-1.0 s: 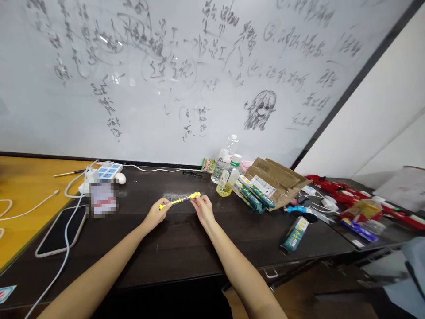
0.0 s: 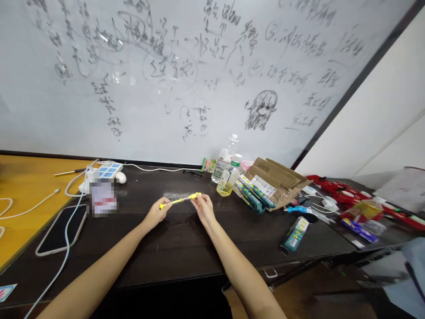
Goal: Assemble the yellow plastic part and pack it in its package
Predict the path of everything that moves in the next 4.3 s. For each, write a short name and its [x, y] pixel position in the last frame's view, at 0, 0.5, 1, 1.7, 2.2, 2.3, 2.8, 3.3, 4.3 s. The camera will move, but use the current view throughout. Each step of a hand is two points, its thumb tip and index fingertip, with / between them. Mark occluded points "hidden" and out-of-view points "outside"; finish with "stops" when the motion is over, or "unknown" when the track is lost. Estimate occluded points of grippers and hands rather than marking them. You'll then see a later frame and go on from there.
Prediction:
left hand: [173, 203]/[169, 207] [170, 201]/[166, 206] [172, 202]/[167, 206] [171, 202]/[167, 206] [172, 203]/[169, 207] [174, 206]/[171, 207] [176, 213]/[171, 215] stops

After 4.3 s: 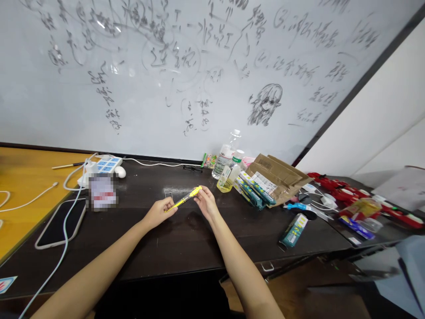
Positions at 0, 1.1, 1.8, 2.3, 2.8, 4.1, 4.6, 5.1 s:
yellow plastic rod part: [182, 201] [182, 202] [183, 202] [182, 201] [176, 214] [165, 213] [162, 212] [162, 217]
metal wire clip: [169, 194] [169, 194] [169, 194] [169, 194] [169, 194] [179, 206] stops
left hand: [177, 209]/[172, 211] [178, 209]/[172, 211] [178, 209]/[171, 211] [178, 209]/[172, 211] [181, 212]/[182, 204] [172, 203]/[172, 191] [171, 202]/[172, 195] [172, 199]/[168, 203]
right hand: [200, 191]/[201, 188] [199, 191]/[199, 186] [199, 191]/[200, 193] [199, 190]/[200, 191] [191, 196]/[192, 196] [185, 210]/[180, 207] [181, 201]/[179, 201] [177, 200]/[179, 203]

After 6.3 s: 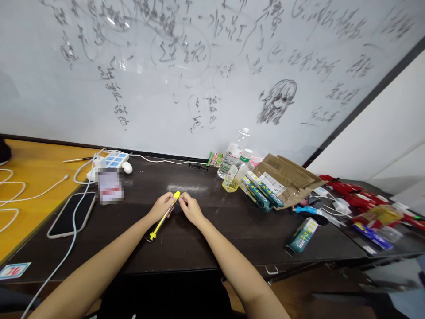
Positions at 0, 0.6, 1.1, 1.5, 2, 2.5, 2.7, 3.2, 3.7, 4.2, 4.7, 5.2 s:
left hand: [177, 197]/[173, 201] [177, 197]/[176, 203] [177, 196]/[177, 202] stops
right hand: [180, 200]/[179, 203] [180, 200]/[179, 203] [179, 201]/[181, 207] [179, 201]/[178, 205] [179, 201]/[178, 204] [181, 200]/[181, 203] [181, 199]/[181, 203] [183, 195]/[178, 195] [182, 195]/[179, 198] [183, 201]/[181, 194] [181, 197]/[178, 196] [181, 197]/[177, 196]

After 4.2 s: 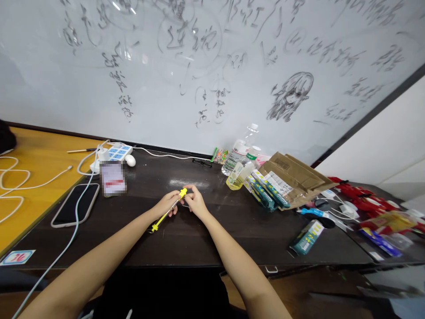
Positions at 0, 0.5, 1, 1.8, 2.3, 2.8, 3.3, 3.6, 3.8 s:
right hand: [186, 197]/[184, 189] [184, 192]/[180, 191] [184, 193]/[180, 192] [186, 189]/[185, 193] [182, 193]/[185, 198] stops

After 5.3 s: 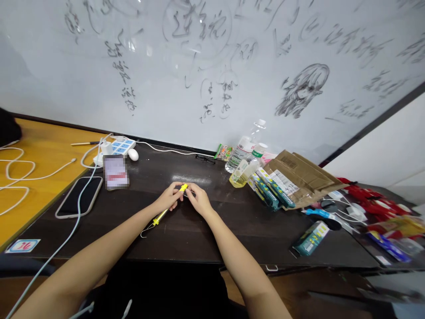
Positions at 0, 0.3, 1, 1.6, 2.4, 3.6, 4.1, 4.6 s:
left hand: [184, 191]/[184, 183] [184, 192]/[187, 184] [184, 194]/[187, 187] [185, 191]/[185, 187] [183, 194]/[186, 187] [180, 200]/[186, 189] [184, 195]/[186, 189] [185, 195]/[186, 194]

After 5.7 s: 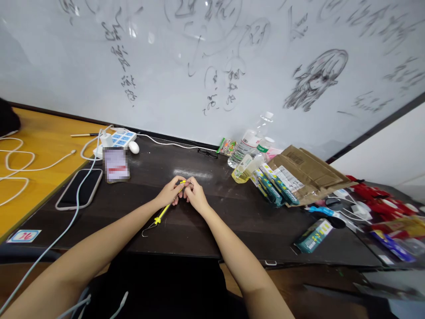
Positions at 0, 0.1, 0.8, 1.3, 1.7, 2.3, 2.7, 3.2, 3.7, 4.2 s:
left hand: [186, 184]/[186, 182] [186, 184]/[186, 182] [185, 182]/[186, 181] [185, 183]/[186, 183] [187, 184]/[186, 187] [187, 186]/[188, 194] [186, 185]/[188, 188] [183, 183]/[185, 187] [182, 181]/[189, 184] [183, 181]/[187, 187]

